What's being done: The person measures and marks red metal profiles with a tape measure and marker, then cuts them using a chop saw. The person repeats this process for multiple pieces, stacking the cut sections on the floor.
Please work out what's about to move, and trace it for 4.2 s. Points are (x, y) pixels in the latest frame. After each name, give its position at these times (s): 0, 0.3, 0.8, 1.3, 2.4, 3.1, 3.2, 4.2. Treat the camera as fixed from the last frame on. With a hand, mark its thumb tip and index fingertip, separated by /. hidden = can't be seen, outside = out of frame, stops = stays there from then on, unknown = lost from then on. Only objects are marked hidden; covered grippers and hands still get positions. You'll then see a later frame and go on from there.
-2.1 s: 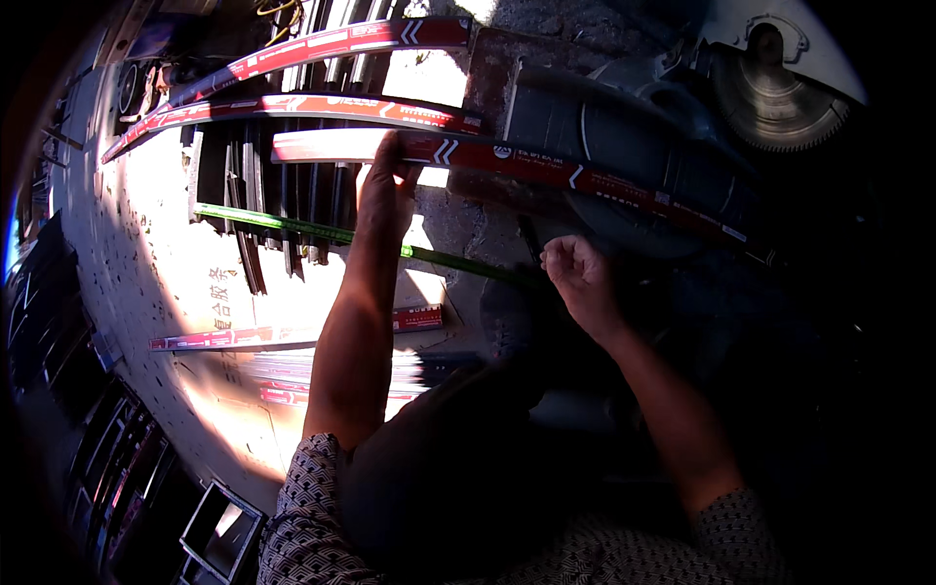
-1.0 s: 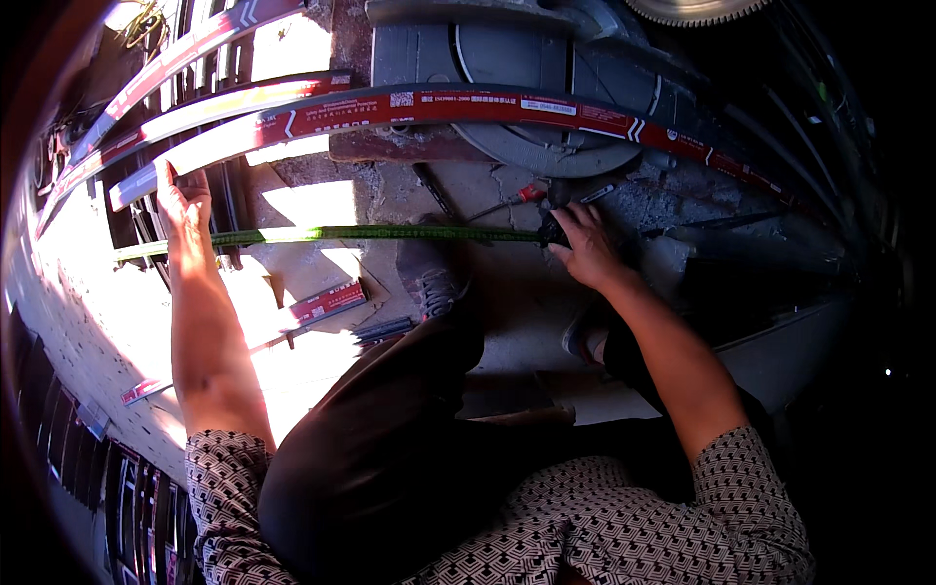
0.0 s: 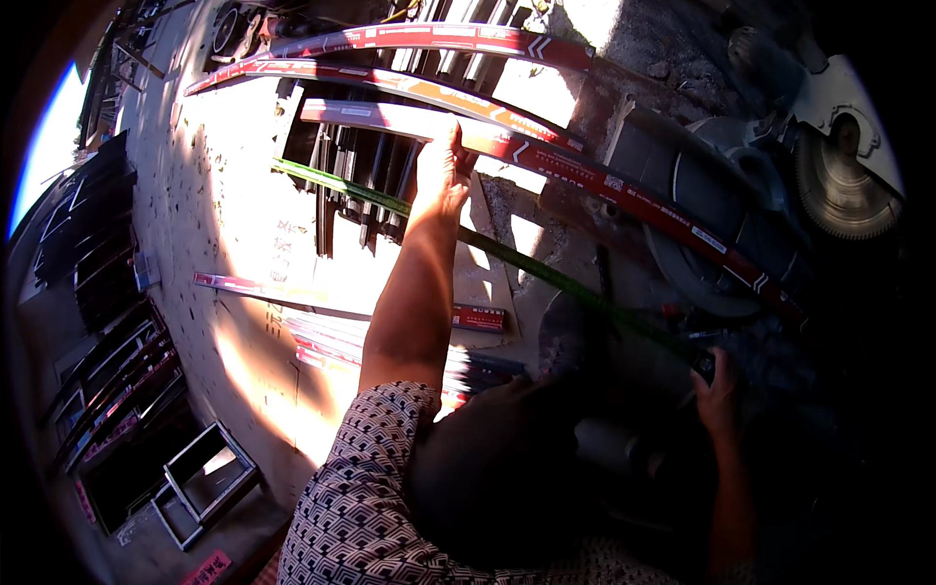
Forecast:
long red metal profile: (611, 184) (605, 183) (608, 181) (606, 174) (645, 198) (711, 236) stops
green tape measure: (548, 273) (555, 267) (617, 217) (622, 191) (638, 210) (638, 203) (639, 204) (649, 211)
left hand: (451, 119)/(454, 122) (448, 119)/(452, 122) (565, 190)/(545, 138) (557, 186)/(562, 145) (530, 170)/(543, 126) (678, 296)/(722, 260) (686, 301)/(726, 260) (706, 307)/(730, 258)
right hand: (697, 374)/(710, 349) (708, 360)/(722, 335) (753, 323)/(768, 294) (765, 298)/(778, 270) (754, 293)/(768, 263) (750, 288)/(764, 257) (750, 288)/(765, 257) (747, 299)/(774, 263)

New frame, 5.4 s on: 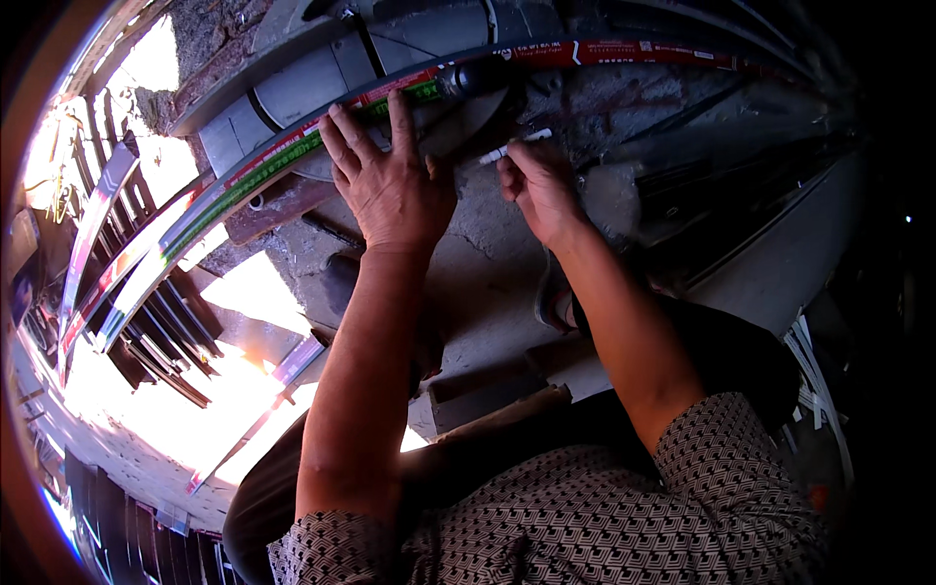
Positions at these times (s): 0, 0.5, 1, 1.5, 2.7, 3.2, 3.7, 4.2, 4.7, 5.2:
white marker pen: (516, 145) (482, 133) (504, 30) (421, 54) (415, 59) (411, 55) (496, 75) (485, 126) (486, 126) (480, 176)
right hand: (510, 147)/(508, 155) (472, 139)/(473, 137) (482, 32)/(480, 26) (411, 75)/(410, 58) (405, 80)/(405, 62) (400, 68)/(405, 55) (474, 90)/(479, 77) (470, 138)/(475, 128) (483, 116)/(481, 133) (488, 169)/(489, 176)

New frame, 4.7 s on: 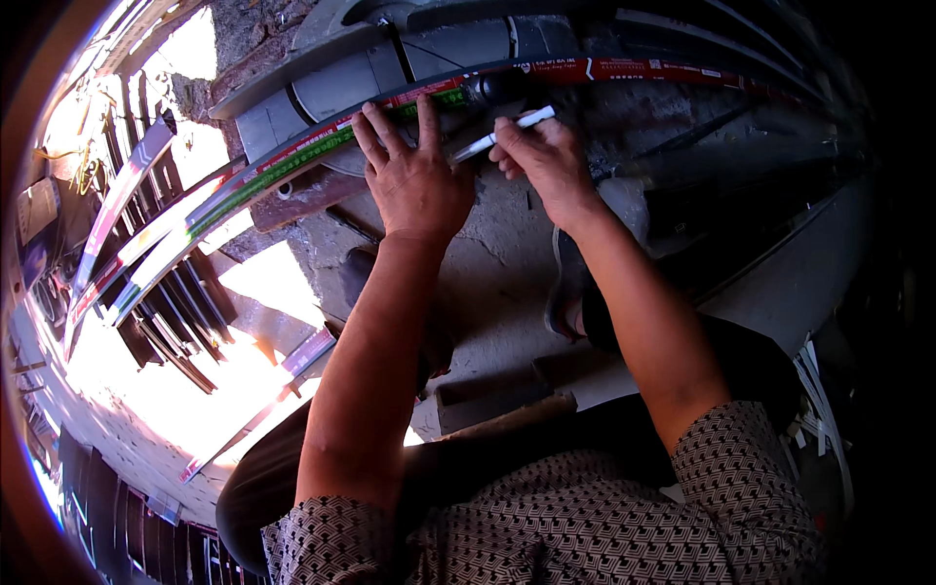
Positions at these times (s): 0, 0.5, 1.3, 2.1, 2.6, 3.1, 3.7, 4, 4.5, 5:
long red metal profile: (399, 99) (399, 99) (415, 92) (377, 113) (379, 110) (383, 107) (382, 105) (381, 99) (383, 101) (399, 95)
green tape measure: (326, 145) (325, 145) (285, 179) (364, 257) (361, 256) (357, 245) stops
white marker pen: (505, 133) (496, 185) (513, 174) stops
black flat hand tool: (352, 225) (352, 225) (352, 225) (352, 225) (352, 225) (365, 225) (356, 197) stops
left hand: (456, 159)/(424, 96) (444, 158)/(425, 97) (399, 149)/(383, 97) (257, 184)/(248, 168) (256, 178)/(247, 173) (257, 177)/(249, 172) (255, 174)/(246, 168) (249, 174)/(242, 162) (248, 160)/(241, 158) (253, 156)/(249, 156)
right hand: (503, 124)/(500, 140) (504, 178)/(505, 186) (482, 118)/(479, 80) (491, 232)/(487, 199) (473, 234)/(465, 207) (426, 275)/(412, 256) (432, 245)/(425, 234) (545, 109)/(544, 103) (655, 62)/(649, 70) (659, 62)/(654, 65)

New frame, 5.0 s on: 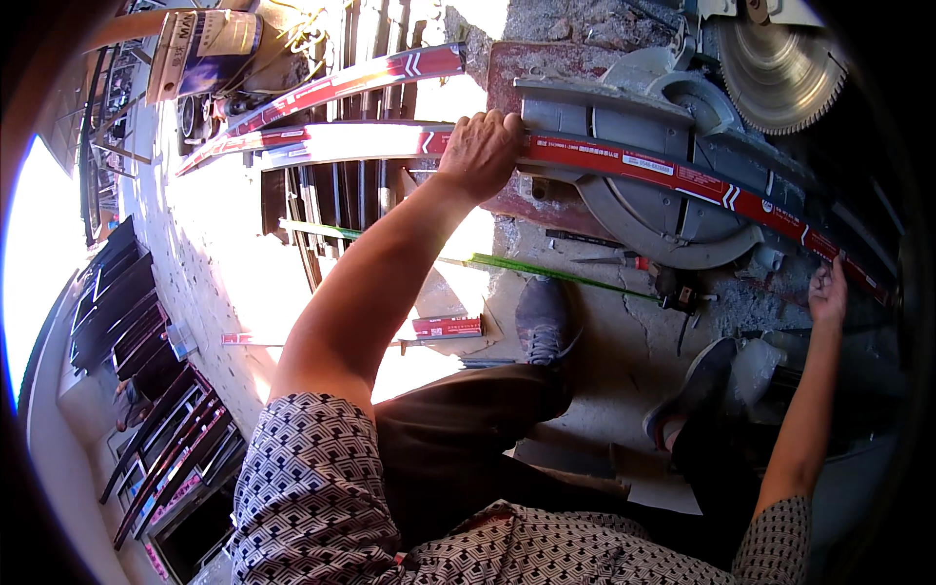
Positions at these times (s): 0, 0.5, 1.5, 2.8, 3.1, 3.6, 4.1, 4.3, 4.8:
long red metal profile: (646, 165) (650, 178) (650, 183) (646, 148) (648, 143) (650, 140) stops
red metal profile section: (278, 137) (278, 137) (345, 101) (463, 81) stops
left hand: (511, 140)/(505, 136) (514, 171)/(507, 146) (394, 110)/(376, 115) (484, 116)/(479, 114) (489, 113)/(483, 110) stops
right hand: (836, 254)/(831, 253) (833, 263)/(832, 258) (833, 264)/(834, 257) (833, 237)/(835, 240) (835, 235)/(838, 236) (833, 231)/(835, 233) (824, 227)/(844, 225) (786, 214)/(813, 173) (777, 210)/(802, 167)

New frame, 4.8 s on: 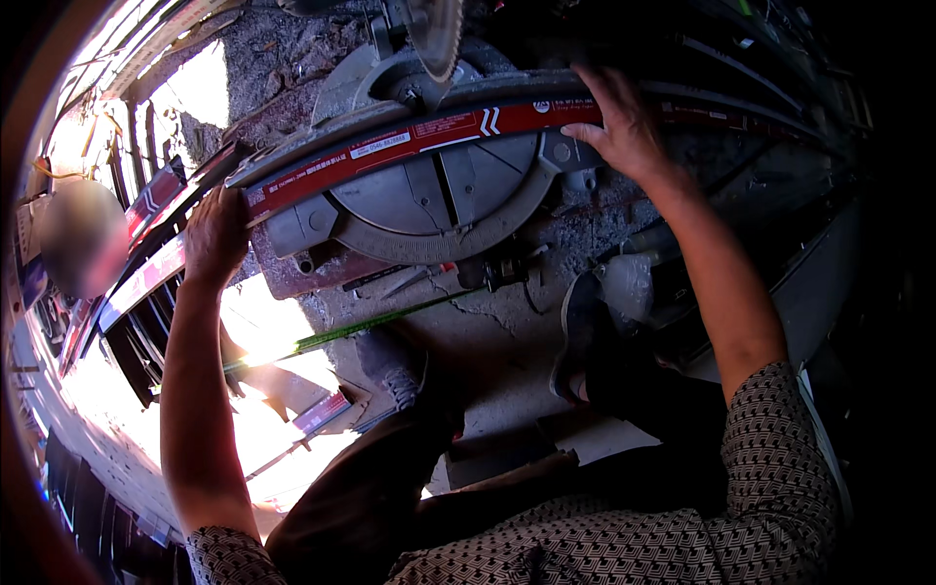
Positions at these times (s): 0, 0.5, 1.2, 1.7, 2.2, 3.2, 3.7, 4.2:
chop saw with blue handle: (436, 32) (436, 32) (436, 32) (447, 41) (476, 69) (261, 333) (287, 310) (290, 307)
left hand: (240, 203)/(234, 201) (240, 202)/(235, 201) (248, 198)/(245, 189) (252, 192)/(248, 185) (249, 193)/(246, 185) stops

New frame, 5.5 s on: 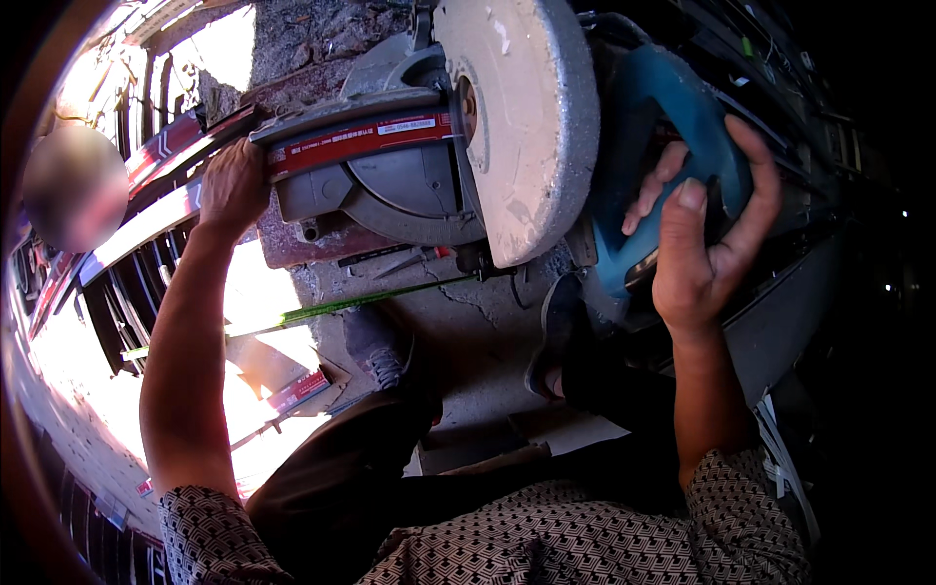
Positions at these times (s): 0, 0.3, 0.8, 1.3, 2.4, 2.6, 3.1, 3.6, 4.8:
long red metal profile: (409, 127) (411, 127) (408, 127) (697, 140) (680, 139) (685, 138) (679, 129) (428, 127) (428, 127)
chop saw with blue handle: (526, 132) (527, 130) (517, 127) (611, 95) (591, 106) (570, 104) (515, 109) (529, 53) (550, 22)
short red metal profile: hidden hidden hidden hidden hidden hidden (298, 155) (232, 223) (140, 137)
left hand: (258, 160)/(255, 150) (259, 159)/(255, 152) (256, 161)/(253, 153) (245, 166)/(240, 166) (245, 174)/(239, 161) (247, 174)/(240, 161) (250, 170)/(249, 164) (245, 210)/(240, 208) (138, 153)/(133, 117)
right hand: (676, 187)/(734, 119) (676, 186)/(734, 119) (665, 187)/(725, 120) (642, 187)/(706, 125) (605, 219)/(677, 175) (598, 222)/(663, 176) (588, 230)/(643, 201) (728, 76)/(731, 18) (745, 5)/outside

